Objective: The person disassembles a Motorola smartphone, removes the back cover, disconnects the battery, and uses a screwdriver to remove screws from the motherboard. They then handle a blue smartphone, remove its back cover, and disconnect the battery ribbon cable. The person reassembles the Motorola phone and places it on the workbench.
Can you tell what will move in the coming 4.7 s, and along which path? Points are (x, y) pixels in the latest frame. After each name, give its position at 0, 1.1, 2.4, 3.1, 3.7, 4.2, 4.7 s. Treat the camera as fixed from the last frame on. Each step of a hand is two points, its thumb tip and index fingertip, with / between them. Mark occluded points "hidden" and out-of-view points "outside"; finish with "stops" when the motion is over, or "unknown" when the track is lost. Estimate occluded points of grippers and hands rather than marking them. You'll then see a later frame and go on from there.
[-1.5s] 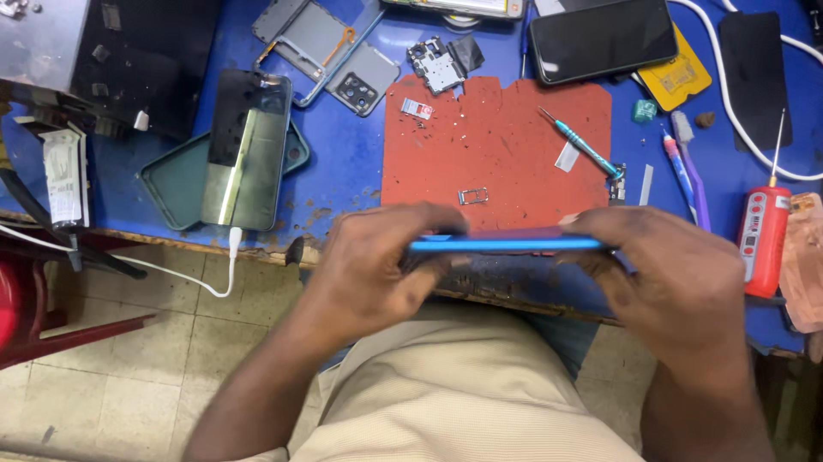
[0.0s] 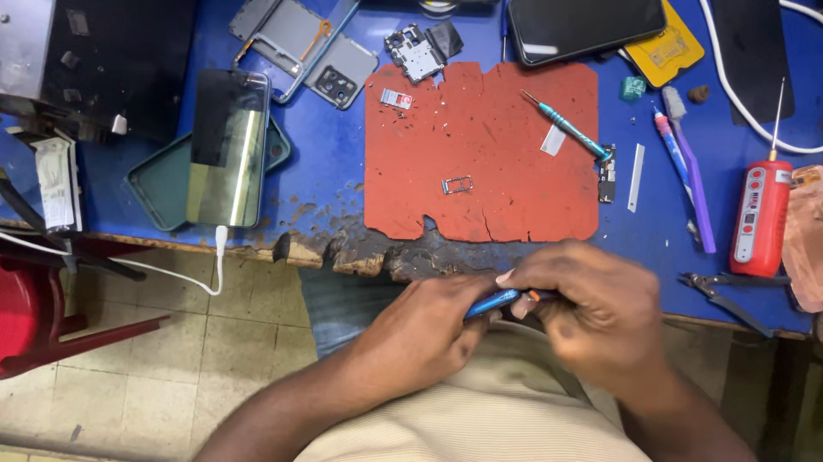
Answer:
bright blue smartphone: (504, 300) (514, 285) (466, 245) (454, 258) (546, 215) (647, 202) (595, 213)
empty SIM tray: (457, 186) (457, 186) (457, 186) (457, 186) (457, 183) (458, 180) (539, 182)
left hand: (475, 326)/(500, 288) (500, 305)/(513, 266) (451, 250)/(494, 191) (463, 274)/(492, 217) (449, 223)/(428, 163) (456, 187)/(446, 177) (522, 184)/(530, 171)
right hand: (533, 291)/(513, 273) (534, 261)/(544, 262) (589, 262)/(588, 239) (554, 259)/(535, 246) (591, 253)/(602, 224) (670, 239)/(630, 195) (594, 239)/(581, 179)

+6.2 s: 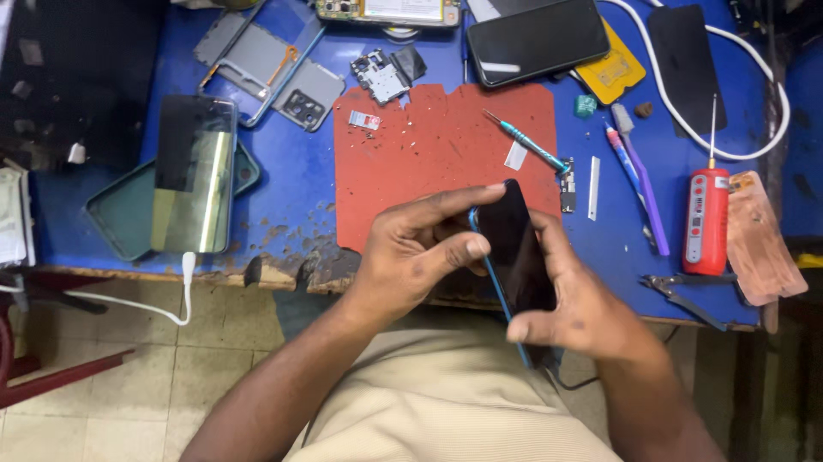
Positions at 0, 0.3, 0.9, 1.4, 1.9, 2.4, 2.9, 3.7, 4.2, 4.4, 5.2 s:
bright blue smartphone: (517, 272) (601, 152) (700, 21) (633, 26) (633, 26) (633, 26) (633, 26) hidden hidden hidden hidden
light blue smartphone with black screen: (194, 175) (194, 175) (212, 168) (280, 192) (365, 232) (360, 214) (327, 213) (318, 217) stops
black charging cable: (579, 384) (627, 309) (698, 200) (652, 209) (652, 209) (652, 209) hidden hidden hidden hidden hidden
left hand: (487, 244)/(498, 190) (413, 205)/(421, 161) (262, 217)/(176, 161) (312, 263)/(211, 171) (374, 302)/(311, 199) (370, 283)/(270, 193) (249, 216)/(338, 215) (245, 201)/(344, 220) (252, 202)/(342, 225) stops
right hand: (512, 321)/(514, 211) (566, 223)/(639, 133) (672, 35)/outside (516, 259)/(514, 208) (396, 259)/(398, 242) (401, 250)/(403, 218) (380, 229)/(375, 202) (374, 227)/(374, 232) (379, 233)/(384, 235) (382, 232)/(386, 233) (380, 228)/(377, 228)

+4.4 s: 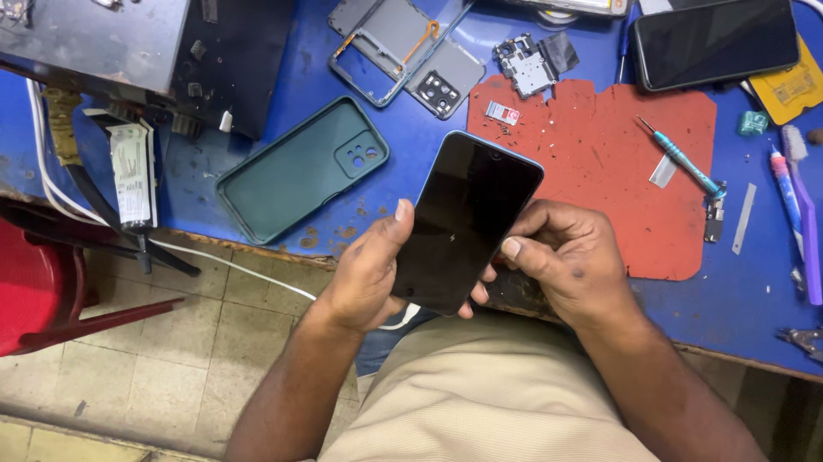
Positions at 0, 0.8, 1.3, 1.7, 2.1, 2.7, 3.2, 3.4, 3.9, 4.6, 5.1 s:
light blue smartphone with black screen: (465, 222) (463, 224) (464, 224) (464, 224) (465, 224) (467, 209) (452, 213) (453, 212) (462, 221) (438, 217) (370, 217)
left hand: (399, 198)/(479, 233) (398, 200)/(477, 234) (397, 200)/(476, 235) (400, 204)/(474, 239) (403, 204)/(476, 239) (366, 198)/(460, 209) (368, 200)/(460, 200) (368, 200)/(454, 205) (386, 213)/(464, 225) (366, 207)/(454, 220) (311, 214)/(396, 189)
right hand: (512, 243)/(514, 244) (510, 239)/(504, 238) (509, 245)/(510, 246) (507, 247)/(493, 232) (503, 246)/(490, 223) (430, 350)/(400, 278) (519, 269)/(539, 142) (447, 364)/(416, 303) (489, 297)/(461, 218) (530, 197)/(545, 102) (494, 269)/(490, 244)

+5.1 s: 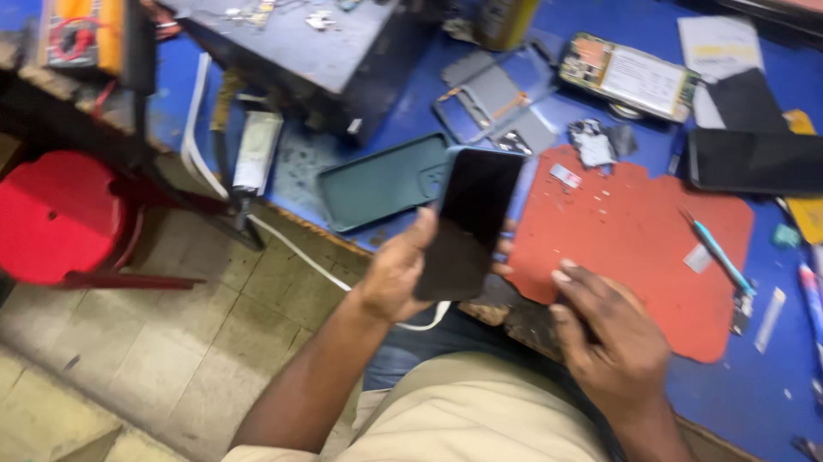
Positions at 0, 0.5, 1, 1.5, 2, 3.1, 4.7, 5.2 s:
light blue smartphone with black screen: (469, 225) (455, 220) (436, 207) (441, 194) (428, 179) (426, 174) (421, 160) (429, 170)
orange flex cable: hidden hidden hidden hidden hidden (641, 223) (647, 240) (647, 240)
orange flex cable: hidden hidden hidden hidden hidden (688, 202) (741, 135) (667, 79)
left hand: (425, 208)/(496, 208) (408, 195)/(486, 192) (401, 186)/(474, 181) (409, 176)/(478, 170) (400, 207)/(440, 199) (399, 149)/(464, 143) (399, 128)/(461, 136) (436, 156)/(437, 117)
right hand: (559, 302)/(565, 277) (551, 306)/(554, 282) (563, 306)/(565, 283) (598, 283)/(571, 224) (520, 250)/(408, 195) (673, 210)/(651, 187) (741, 126)/(755, 113) (639, 120)/(669, 71)

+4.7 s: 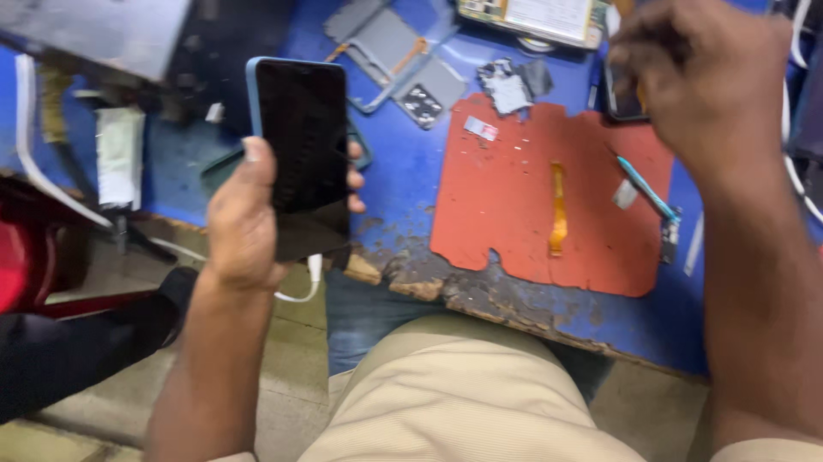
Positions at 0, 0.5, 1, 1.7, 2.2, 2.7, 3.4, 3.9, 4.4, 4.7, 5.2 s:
light blue smartphone with black screen: (301, 157) (319, 163) (322, 154) (300, 153) stops
orange flex cable: (633, 64) (562, 11) (642, 91) (547, 276) (537, 282) (569, 273) (634, 251) (638, 258) (623, 266) (621, 275) (587, 261)
opened Vivo phone with exposed board: (532, 18) (520, 24) (588, 97) (548, 235) (548, 235) (552, 241) (553, 245) (549, 244) (531, 245) stops
white Vivo battery: (547, 15) (535, 21) (606, 101) (552, 246) (552, 246) (552, 246) (552, 246) (565, 248) (579, 258) (583, 250) (421, 205)
left hand: (244, 132)/(334, 122) (311, 151)/(308, 104) (323, 148)/(286, 94) (500, 270)/(512, 246) (511, 276)/(517, 246) (503, 251)/(503, 239) (526, 216)/(525, 205) (577, 236)/(586, 211) (586, 227)/(591, 218) (584, 229)/(602, 214) (418, 169)/(423, 166)
right hand: (631, 54)/(641, 37) (541, 61)/(563, 1) (606, 161)/(638, 69) (583, 275)/(596, 272) (555, 293)/(565, 291) (589, 284)/(607, 286) (648, 270)/(668, 263) (650, 273)/(663, 262) (649, 269)/(641, 264) (653, 270)/(645, 267) (643, 275)/(666, 275)

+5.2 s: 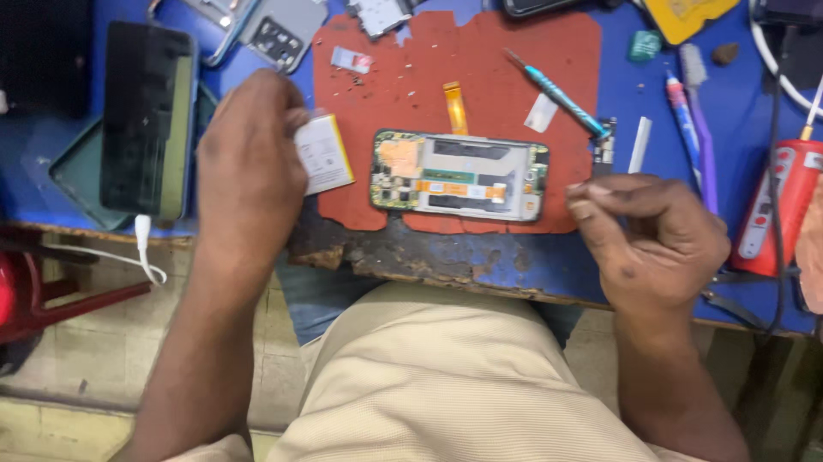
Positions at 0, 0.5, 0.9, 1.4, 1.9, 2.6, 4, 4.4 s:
orange flex cable: (511, 194) (469, 184) (461, 176) (456, 173) (454, 173) (454, 176) (459, 177) (504, 182)
opened Vivo phone with exposed board: (459, 176) (463, 185) (462, 189) (468, 191) (466, 191) (463, 195) (458, 193) (456, 185)
left hand: (292, 112)/(290, 109) (408, 223)/(409, 123) (413, 225)/(402, 158) (418, 232)/(412, 184) (426, 231)/(420, 185) (427, 231)/(421, 184) (429, 229)/(415, 179) (457, 217)/(463, 169)
right hand: (581, 201)/(607, 198) (497, 197)/(506, 189) (493, 188)/(494, 173) (484, 181)/(482, 163) (481, 183)/(481, 168) (480, 185)/(477, 170) (488, 186)/(490, 166) (508, 189)/(524, 156)

